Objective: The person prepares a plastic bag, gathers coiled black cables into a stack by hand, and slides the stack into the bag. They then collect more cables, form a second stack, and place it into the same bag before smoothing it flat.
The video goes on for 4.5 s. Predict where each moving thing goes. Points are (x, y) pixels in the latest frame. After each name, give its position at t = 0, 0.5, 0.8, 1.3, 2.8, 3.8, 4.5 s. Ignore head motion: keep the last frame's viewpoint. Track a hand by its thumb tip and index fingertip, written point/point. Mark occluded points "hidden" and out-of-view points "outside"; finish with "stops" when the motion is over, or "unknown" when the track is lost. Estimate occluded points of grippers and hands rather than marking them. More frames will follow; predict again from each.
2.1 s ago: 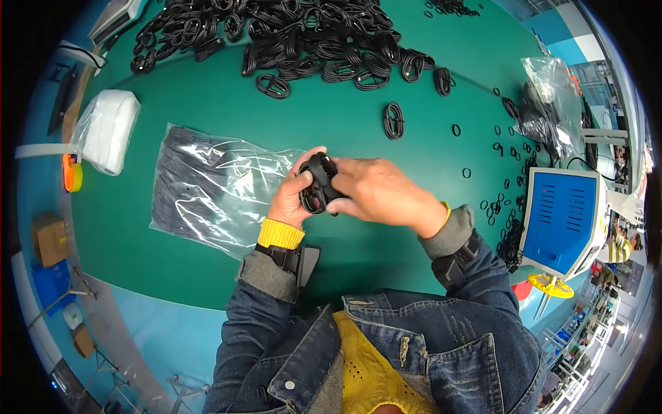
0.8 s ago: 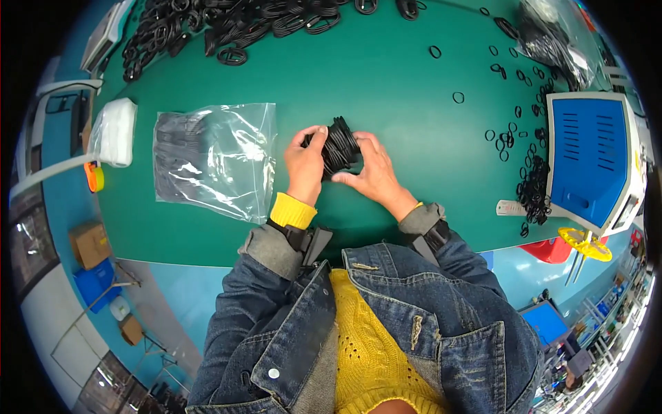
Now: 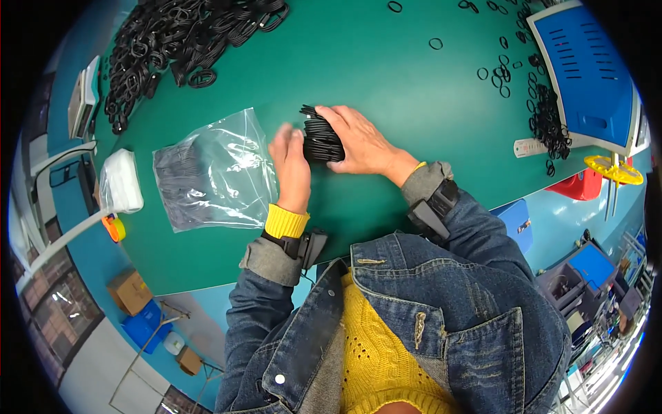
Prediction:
clear plastic zip bag of cables: (215, 174) (215, 174) (215, 174) (215, 174) (205, 180) (207, 172) (196, 176)
stack of coiled black cables: (322, 135) (322, 130) (318, 134) (324, 133) (211, 158) (207, 142) (200, 145)
left hand: (288, 130)/(288, 120) (305, 125)/(304, 103) (306, 126)/(305, 104) (306, 120)/(311, 108) (256, 187)/(251, 187) (278, 198)/(274, 207) (232, 184)/(226, 187)
right hand: (329, 165)/(319, 104) (324, 139)/(345, 98) (322, 127)/(335, 93) (329, 163)/(319, 100) (218, 171)/(203, 134) (232, 161)/(225, 145) (230, 164)/(211, 127)

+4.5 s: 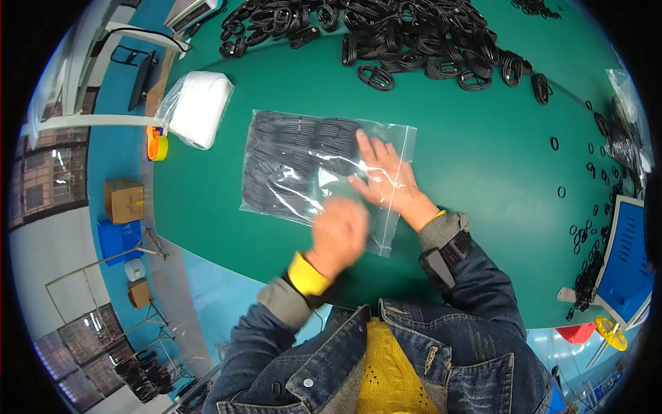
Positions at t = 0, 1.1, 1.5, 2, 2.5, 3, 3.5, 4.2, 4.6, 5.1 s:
stack of coiled black cables: hidden hidden hidden hidden hidden (379, 137) (401, 170) (362, 239) (395, 217) (398, 259)
coiled black cable: (375, 78) (375, 78) (372, 105) (384, 111) (397, 117) hidden hidden hidden hidden hidden
coiled black cable: hidden (405, 61) (405, 61) (411, 66) (435, 104) hidden hidden hidden hidden hidden
coiled black cable: hidden hidden hidden hidden (405, 66) (392, 63) (409, 155) hidden hidden hidden
loose bunch of coiled black cables: hidden hidden hidden hidden (468, 46) (468, 46) (468, 46) (446, 48) (465, 123) (469, 143)
coiled black cable: hidden hidden hidden hidden hidden hidden hidden hidden (523, 99) (492, 107)
left hand: (365, 211)/(356, 209) (340, 133)/(340, 114) (343, 111)/(365, 117) (377, 106)/(383, 97) (400, 105)/(405, 103) (354, 109)/(381, 112) (374, 126)/(405, 130) (346, 205)/(370, 198) (380, 186)/(403, 182) (389, 228)/(404, 217)
right hand: (355, 181)/(361, 133) (388, 111)/(388, 103) (390, 121)/(384, 108) (409, 76)/(413, 67) (430, 112)/(433, 97) (390, 80)/(394, 54) (410, 181)/(384, 147) (449, 21)/(469, 11) (458, 122)/(464, 89) (502, 91)/(501, 80)

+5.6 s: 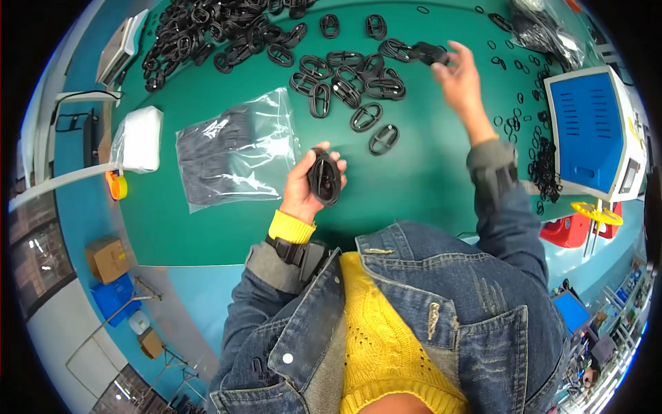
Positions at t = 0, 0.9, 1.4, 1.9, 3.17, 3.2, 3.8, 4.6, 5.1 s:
stack of coiled black cables: (324, 177) (315, 175) (331, 178) (350, 171) (347, 168) (347, 168) (342, 165) (341, 169) (337, 149)
coiled black cable: (429, 54) (324, 174) hidden hidden hidden hidden hidden hidden hidden
coiled black cable: (384, 139) (384, 139) (386, 130) (357, 161) hidden hidden hidden hidden hidden
left hand: (306, 151)/(324, 145) (306, 158)/(320, 142) (316, 170)/(330, 152) (337, 152)/(345, 147) (339, 149)/(345, 137) (338, 149)/(344, 135) (337, 155)/(342, 137) (334, 156)/(337, 139) (299, 177)/(285, 176)
right hand: (433, 66)/(439, 49) (335, 198)/(320, 174) (376, 151)/(381, 142) (349, 200)/(363, 159) (353, 150)/(358, 138) (356, 151)/(361, 137) (346, 161)/(357, 130) (340, 188)/(343, 144) (343, 173)/(344, 122)

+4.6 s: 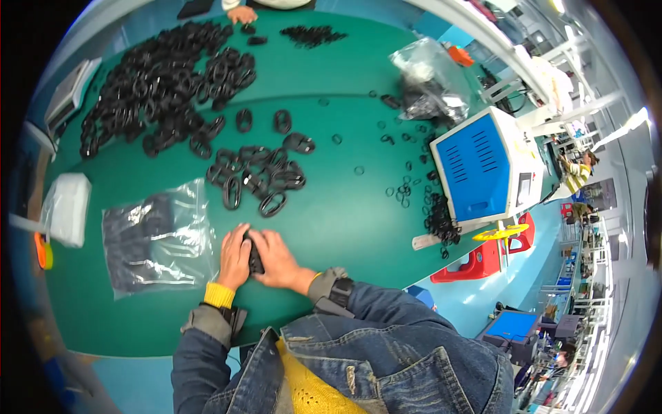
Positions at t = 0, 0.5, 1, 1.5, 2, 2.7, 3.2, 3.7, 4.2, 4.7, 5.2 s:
stack of coiled black cables: (253, 255) (249, 235) (217, 225) (224, 215) (201, 229) (171, 268) (169, 269) (166, 271) (162, 269) stops
left hand: (247, 243)/(247, 227) (217, 263)/(203, 262) (216, 261)/(205, 261) (207, 243)/(199, 242) (199, 243)/(195, 245) (210, 245)/(206, 243) (215, 246)/(209, 245) (217, 247)/(211, 245) (205, 250)/(187, 236) (205, 262)/(179, 247) (205, 265)/(181, 250)
right hand: (254, 273)/(254, 230) (256, 257)/(253, 209) (227, 245)/(219, 197) (228, 234)/(233, 186) (208, 246)/(196, 206) (183, 281)/(161, 246) (189, 280)/(159, 245) (186, 273)/(165, 251) (182, 254)/(179, 242) (172, 231)/(166, 201) (173, 240)/(160, 207)

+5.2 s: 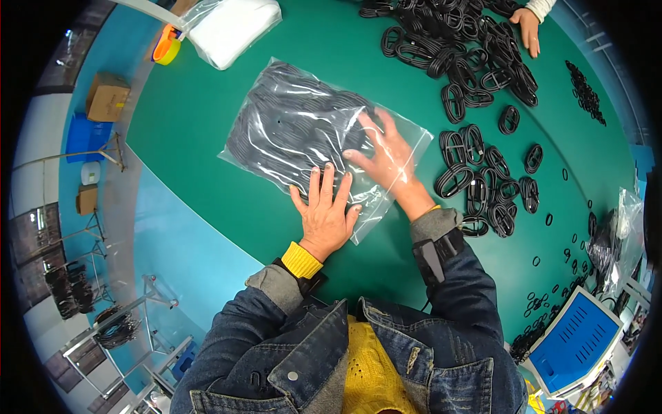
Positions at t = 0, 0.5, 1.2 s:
coiled black cable: (473, 226) (473, 226) (435, 211)
right hand: (348, 158)/(362, 114) (353, 163)/(367, 124) (441, 209)/(448, 193)

